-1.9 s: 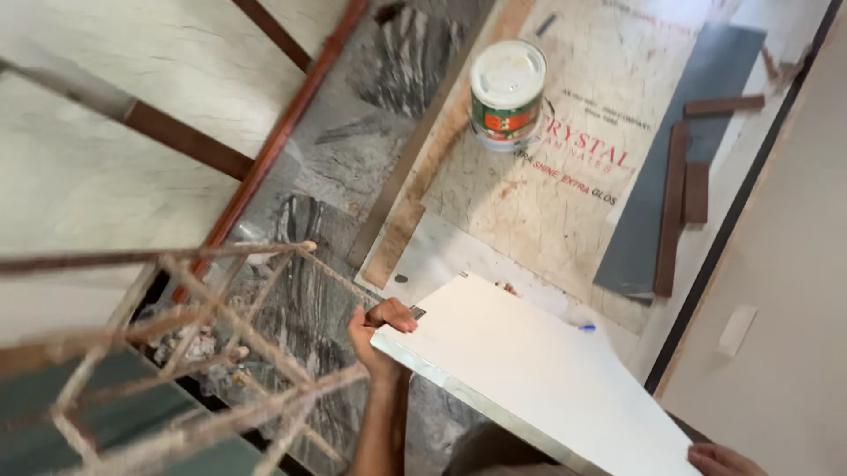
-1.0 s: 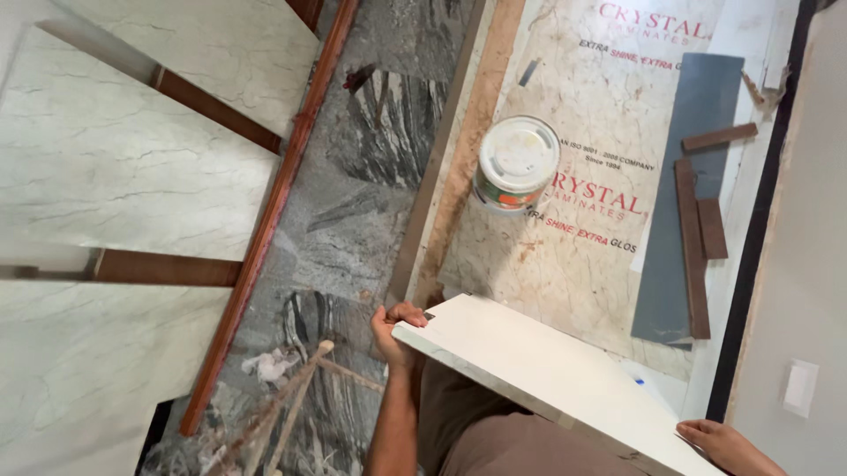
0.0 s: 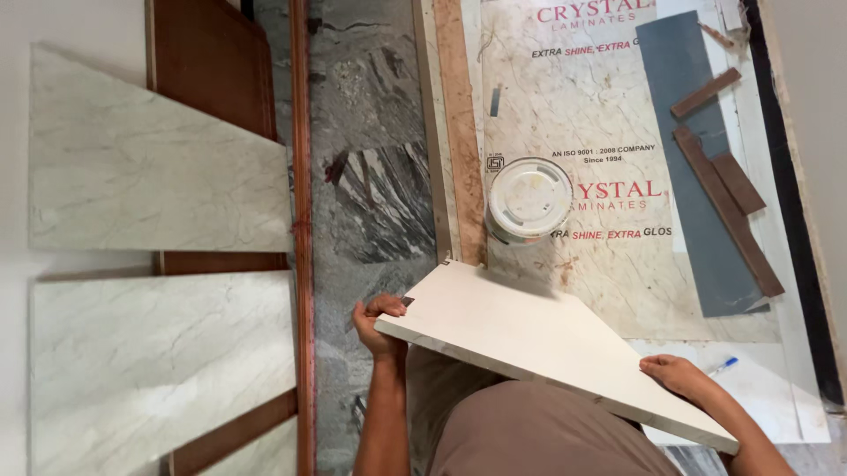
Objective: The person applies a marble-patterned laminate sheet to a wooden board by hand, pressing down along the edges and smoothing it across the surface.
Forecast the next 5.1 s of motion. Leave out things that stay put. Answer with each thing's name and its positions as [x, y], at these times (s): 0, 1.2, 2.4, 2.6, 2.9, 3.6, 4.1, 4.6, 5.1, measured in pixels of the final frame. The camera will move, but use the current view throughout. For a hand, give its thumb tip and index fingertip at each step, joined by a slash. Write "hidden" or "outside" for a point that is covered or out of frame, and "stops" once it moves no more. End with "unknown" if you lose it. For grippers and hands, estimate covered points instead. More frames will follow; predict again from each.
marble-patterned laminated board: [536, 337] [388, 207] [422, 189] [421, 190] [417, 181] [529, 161] [507, 165] [509, 169] [497, 171]
flat metal file: [401, 301] hidden hidden hidden hidden hidden [391, 129] [391, 132] [372, 161]
left hand: [357, 303]/[393, 315] [245, 145]/[285, 141] [359, 119]/[372, 131] [374, 125]/[384, 138] [390, 136]/[398, 147] [423, 157]/[421, 165] [419, 165]/[410, 169] [414, 168]/[405, 160] [389, 181]/[382, 186]
right hand: [631, 362]/[632, 366] [484, 262]/[490, 248] [473, 215]/[489, 221] [467, 208]/[484, 215] [458, 186]/[475, 202] [576, 126]/[584, 141] [544, 150]/[574, 149] [497, 163]/[527, 166] [492, 170]/[523, 171]

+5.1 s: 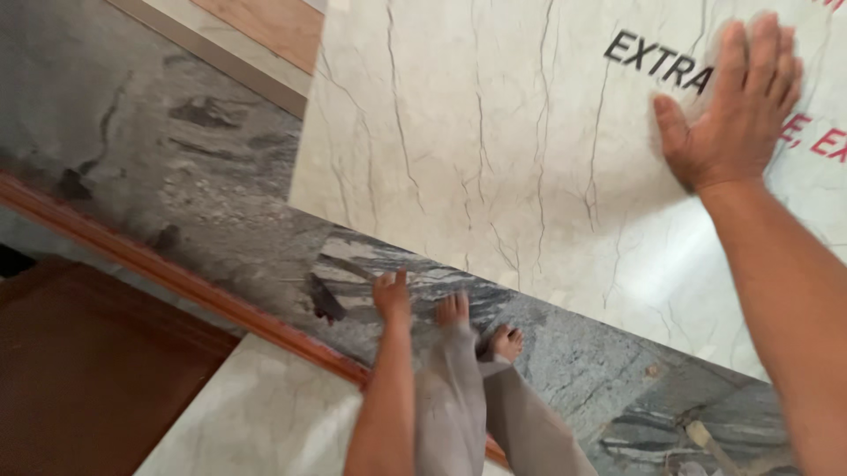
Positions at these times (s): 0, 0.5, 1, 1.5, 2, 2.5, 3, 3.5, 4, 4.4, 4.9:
marble-patterned laminated board: [662, 99] [550, 52] [677, 55] [767, 169] [654, 140] outside [735, 88] [720, 66] [762, 134] [756, 122] [755, 113]
flat metal file: [352, 266] [295, 274] hidden hidden hidden hidden hidden hidden hidden hidden hidden
left hand: [403, 265]/[398, 275] [397, 258]/[356, 292] [412, 208]/[402, 228] [439, 155]/[424, 153] [381, 126]/[360, 142] [349, 97]/[314, 120] [479, 197]/[408, 151] [500, 240]/[433, 180] [621, 333]/[625, 268] [609, 315]/[621, 269] [611, 314]/[615, 265]
right hand: [662, 109]/[736, 39] [720, 54]/[750, 38] [606, 85]/[656, 28] [658, 165]/[740, 130] [537, 213]/[612, 139] outside [763, 391]/[753, 375] outside/[835, 451] outside [844, 467]/[844, 457] [830, 458]/[815, 437]

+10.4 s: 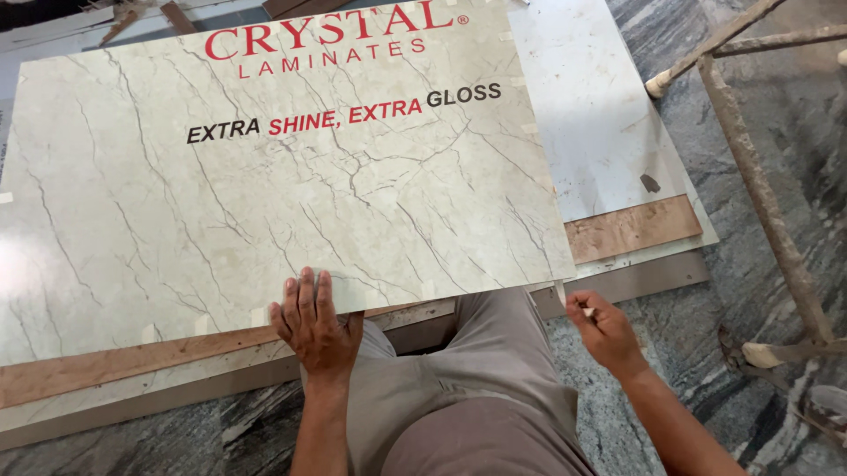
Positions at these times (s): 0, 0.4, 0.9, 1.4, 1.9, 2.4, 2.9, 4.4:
marble-patterned laminated board: [275, 167] [274, 166] [274, 161] [286, 163] [306, 171] [274, 173] stops
crumpled masking tape scraps: [588, 312] [595, 329] [551, 285] [544, 293] [566, 287] [562, 290] [559, 292] [547, 298]
left hand: [361, 295]/[324, 273] [362, 296]/[325, 274] [360, 295]/[326, 272] [371, 296]/[333, 271] [365, 299]/[332, 273] [368, 303]/[335, 276] [366, 298]/[334, 276] [377, 295]/[347, 260]
right hand: [573, 312]/[570, 313] [577, 325]/[582, 325] [550, 281]/[549, 276] [558, 286]/[557, 279] [568, 286]/[572, 276] [562, 288]/[565, 276] [558, 277]/[563, 280] [526, 286]/[523, 274]

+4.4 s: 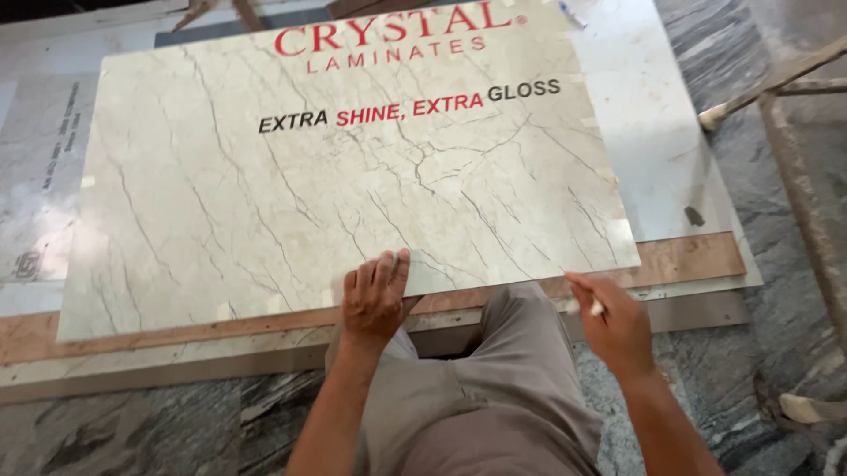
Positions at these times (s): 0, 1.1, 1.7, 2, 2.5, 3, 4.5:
crumpled masking tape scraps: [597, 308] [580, 264] [580, 264] [575, 269] [565, 261] [570, 267] [542, 317]
left hand: [426, 287]/[402, 249] [430, 291]/[417, 241] stops
right hand: [576, 294]/[574, 283] [578, 262]/[571, 246] [577, 261]/[572, 244] [575, 268]/[567, 257] [566, 257]/[568, 254] [566, 256]/[565, 250] [529, 307]/[530, 291]

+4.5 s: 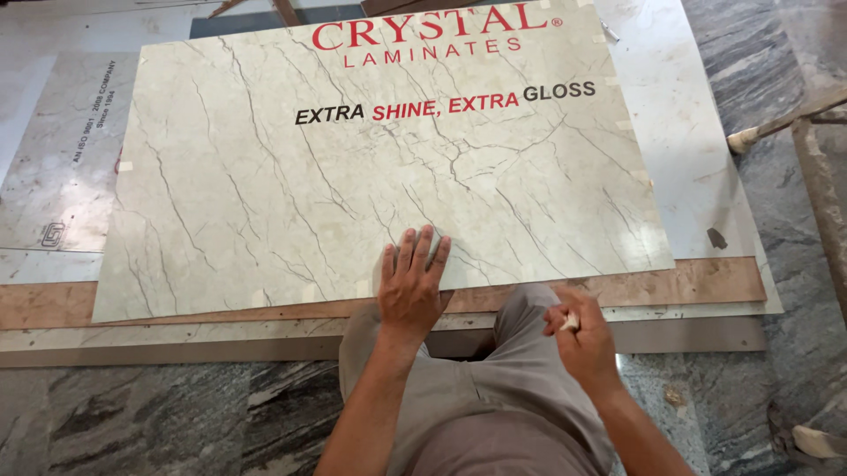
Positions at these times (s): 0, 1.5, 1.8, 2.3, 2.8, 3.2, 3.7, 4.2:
marble-patterned laminated board: [377, 148] [375, 146] [374, 145] [378, 145] [379, 147] [357, 177] [376, 142] [373, 140]
crumpled masking tape scraps: [569, 323] [551, 279] [552, 282] [551, 283] [548, 275] [534, 290] [557, 278] [540, 272]
left hand: [450, 283]/[445, 236] [452, 281]/[448, 240] [444, 272]/[448, 240] [441, 270]/[449, 239] [452, 279]/[448, 239] [452, 300]/[443, 253] [455, 274]/[450, 232] [444, 265]/[449, 232]
right hand: [556, 312]/[557, 297] [545, 273]/[544, 267] [543, 274]/[543, 272] [542, 274]/[545, 261] [546, 270]/[541, 265] [534, 288]/[536, 290] [538, 267]/[544, 266] [541, 274]/[542, 263]

